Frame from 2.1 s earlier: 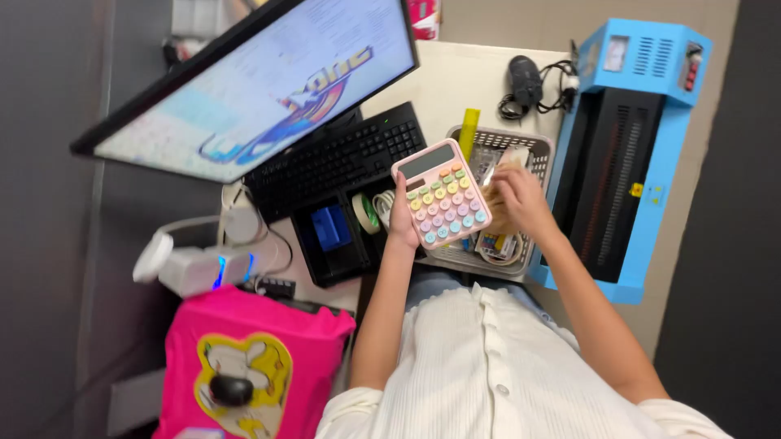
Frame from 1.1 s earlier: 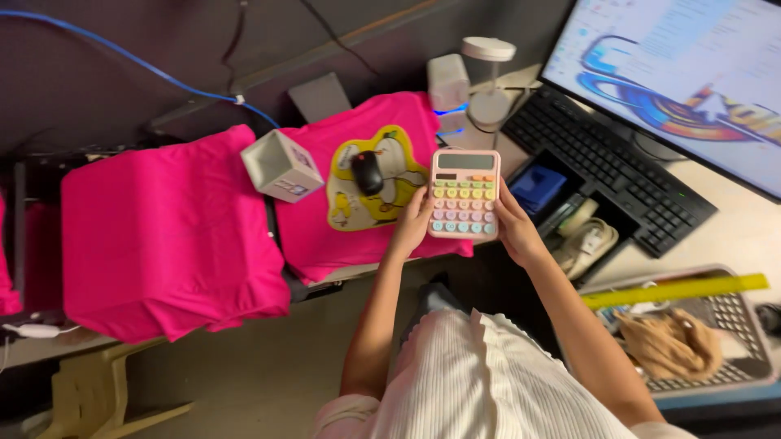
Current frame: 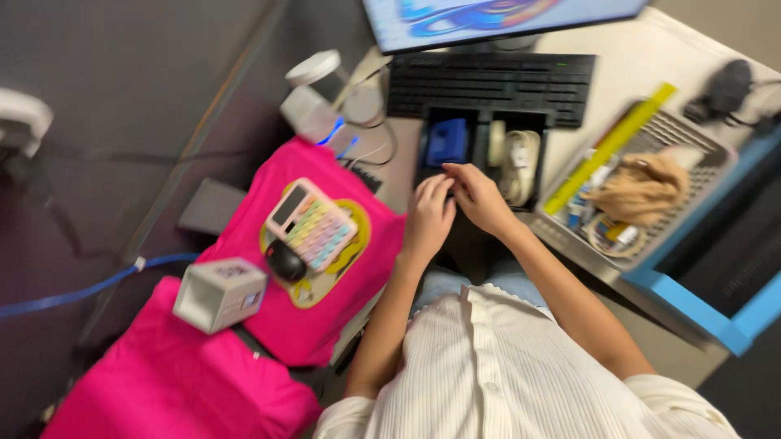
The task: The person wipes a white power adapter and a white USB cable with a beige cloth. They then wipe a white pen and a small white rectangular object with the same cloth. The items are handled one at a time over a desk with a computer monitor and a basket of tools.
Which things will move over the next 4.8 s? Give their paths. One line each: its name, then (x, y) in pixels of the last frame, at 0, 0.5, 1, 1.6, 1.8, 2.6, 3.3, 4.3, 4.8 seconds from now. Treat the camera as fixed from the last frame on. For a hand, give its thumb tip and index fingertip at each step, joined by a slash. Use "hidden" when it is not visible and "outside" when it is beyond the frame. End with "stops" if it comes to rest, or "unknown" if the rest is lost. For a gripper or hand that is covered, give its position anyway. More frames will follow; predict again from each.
beige cloth: (639, 188) (623, 202) outside (692, 186) (668, 184) (687, 137) (698, 141) (623, 148) (570, 202)
yellow ruler: (609, 149) (609, 149) (609, 149) (577, 151) (591, 164) (643, 169) (664, 178) (588, 163) (382, 129)
left hand: (452, 200)/(450, 179) (583, 215)/(583, 198) (613, 234)/(596, 219) (557, 187)/(553, 177) (594, 186)/(586, 180) (632, 190)/(625, 175) (651, 200)/(648, 186) (582, 117)/(593, 119) (362, 116)/(377, 104)
right hand: (454, 185)/(446, 166) (647, 200)/(662, 203) outside (706, 182)/(675, 170) (672, 172)/(640, 161) (677, 134)/(666, 124) (710, 127)/(694, 128) (604, 170)/(594, 178) (562, 195)/(554, 197)

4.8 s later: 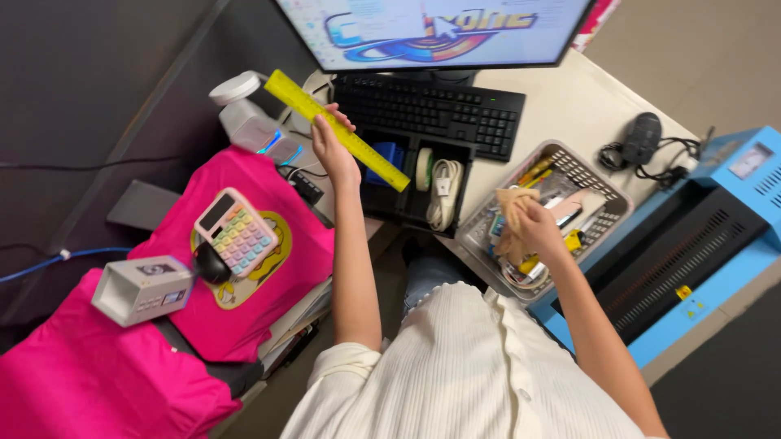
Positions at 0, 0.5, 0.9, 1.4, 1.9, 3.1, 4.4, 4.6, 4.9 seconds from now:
beige cloth: (516, 217) (498, 198) (496, 202) (574, 215) (625, 238) (627, 244) (628, 220) (572, 207) (556, 197)
yellow ruler: (338, 130) (350, 136) (380, 128) (371, 146) stops
pale pink stapler: (574, 207) (574, 207) (574, 207) (574, 207) (574, 207) (566, 205) (559, 185) (565, 178) (582, 170)
left hand: (317, 116)/(334, 105) (353, 130)/(351, 116) (376, 154)/(372, 134) (470, 189)/(475, 183) (508, 228)/(508, 210) (532, 212)/(526, 202) (542, 201)/(530, 184) (552, 190)/(553, 175) (541, 200)/(545, 190)
right hand: (511, 209)/(505, 211) (499, 188)/(490, 188) (501, 190)/(492, 190) (631, 205)/(589, 185) (684, 238)/(638, 211) (684, 241)/(638, 216) (661, 225)/(623, 200) (562, 224)/(555, 202) (540, 220)/(537, 190)

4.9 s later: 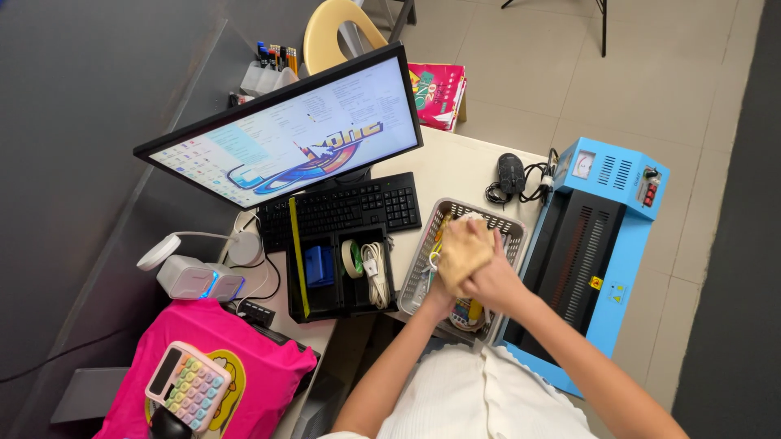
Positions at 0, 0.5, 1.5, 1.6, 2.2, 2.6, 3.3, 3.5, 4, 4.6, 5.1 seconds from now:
beige cloth: (464, 252) (445, 267) (464, 259) (474, 252) (468, 268) (460, 283) (455, 246) (457, 236) (450, 265) (457, 271) (490, 273)
pale pink stapler: (470, 224) (443, 227) (444, 232) (455, 234) (451, 240) (447, 245) (447, 283) (443, 272) (428, 242) (455, 290) (468, 265)
left hand: (457, 257)/(461, 246) (433, 240)/(447, 233) (437, 239)/(459, 237) (448, 245)/(467, 243) (445, 246)/(449, 242) (433, 242)/(438, 232) (445, 247)/(465, 249) (431, 235)/(454, 233) (418, 240)/(446, 237) (445, 268)/(467, 274) (481, 271)/(463, 256)
right hand: (458, 277)/(447, 251) (440, 277)/(431, 256) (466, 270)/(454, 263) (481, 252)/(470, 239) (481, 254)/(468, 242) (473, 296)/(460, 288) (459, 267)/(461, 235) (466, 250)/(469, 222) (459, 285)/(461, 251) (464, 283)/(462, 257) (483, 247)/(487, 243)

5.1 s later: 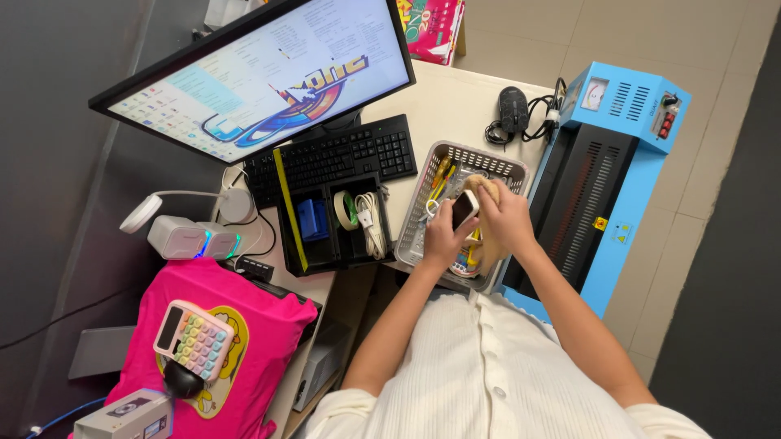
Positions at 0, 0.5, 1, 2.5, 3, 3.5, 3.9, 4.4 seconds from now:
beige cloth: (487, 219) (488, 227) (488, 199) (507, 229) (461, 184) (464, 198) (467, 198) (480, 186)
pale pink stapler: (465, 212) (465, 212) (470, 225) (479, 246) (468, 245) (447, 227) (448, 216) (448, 224)
left hand: (477, 218)/(459, 203) (474, 219)/(457, 205) (471, 208)/(468, 207) (486, 237)/(486, 220) (446, 195)/(477, 194) (425, 174)/(462, 177) (426, 168)/(463, 172) (424, 178)/(439, 169)
right hand: (480, 193)/(484, 188) (483, 196)/(484, 196) (469, 208)/(474, 197) (489, 251)/(500, 232) (482, 209)/(462, 197) (470, 232)/(466, 222) (471, 224)/(465, 212) (449, 208)/(451, 195)

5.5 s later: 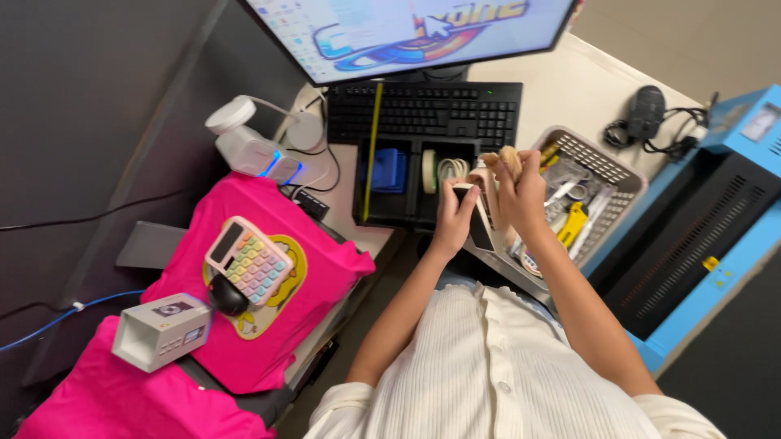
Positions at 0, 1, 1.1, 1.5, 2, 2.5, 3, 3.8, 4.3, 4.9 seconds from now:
beige cloth: (506, 165) (453, 182) (453, 183) (448, 183) (485, 210) (458, 199) (466, 193) (578, 211) (663, 225) (638, 237)
pale pink stapler: (481, 210) (397, 193) (398, 192) (384, 190) (444, 189) (437, 187) (436, 183) (448, 189) stops
left hand: (474, 190)/(465, 183) (405, 210)/(394, 185) (403, 210)/(391, 179) (403, 202)/(383, 168) (448, 199)/(434, 178) (453, 191)/(439, 170) (447, 196)/(434, 173) (575, 180)/(586, 168) (585, 164)/(592, 145) (571, 177)/(555, 165)
right hand: (500, 160)/(513, 159) (444, 183)/(461, 175) (443, 185)/(461, 176) (445, 187)/(463, 170) (449, 202)/(460, 177) (453, 191)/(460, 166) (458, 186)/(480, 169) (585, 232)/(590, 218) (633, 233)/(620, 218) (658, 225)/(635, 208)

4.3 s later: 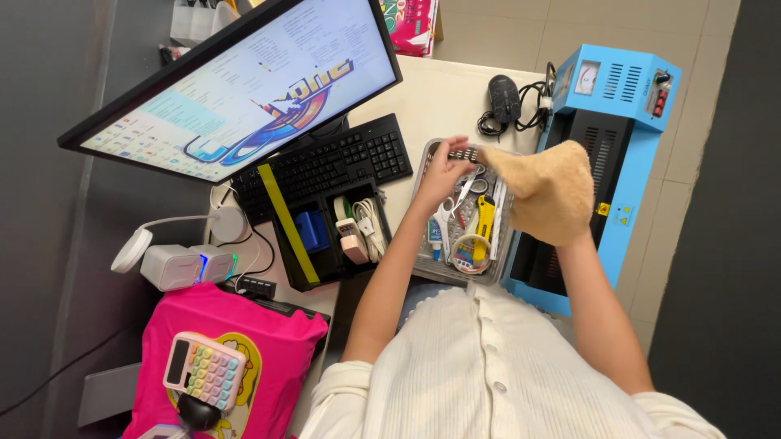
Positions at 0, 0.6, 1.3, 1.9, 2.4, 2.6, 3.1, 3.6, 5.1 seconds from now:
beige cloth: (549, 189) (539, 205) (475, 176) (491, 198) (467, 207) (468, 205) (462, 209) (471, 202) (495, 188)
clear plastic protractor: hidden (453, 175) (447, 184) (440, 194) (457, 196) (453, 196) (435, 207) (446, 208) (446, 185)
left hand: (467, 160)/(467, 141) (470, 171)/(453, 166) (451, 183)/(471, 181) (452, 183)/(458, 162) (438, 181)/(461, 164) (428, 180)/(461, 172) (402, 180)/(419, 164) (433, 206)/(438, 198) (427, 165)/(451, 164)
right hand: (527, 207)/(515, 196) (549, 189)/(527, 180) (469, 203)/(465, 183) (502, 176)/(488, 172) (462, 204)/(459, 180) (463, 201)/(455, 192) (453, 218)/(443, 201) (469, 203)/(462, 193) (474, 210)/(469, 192)

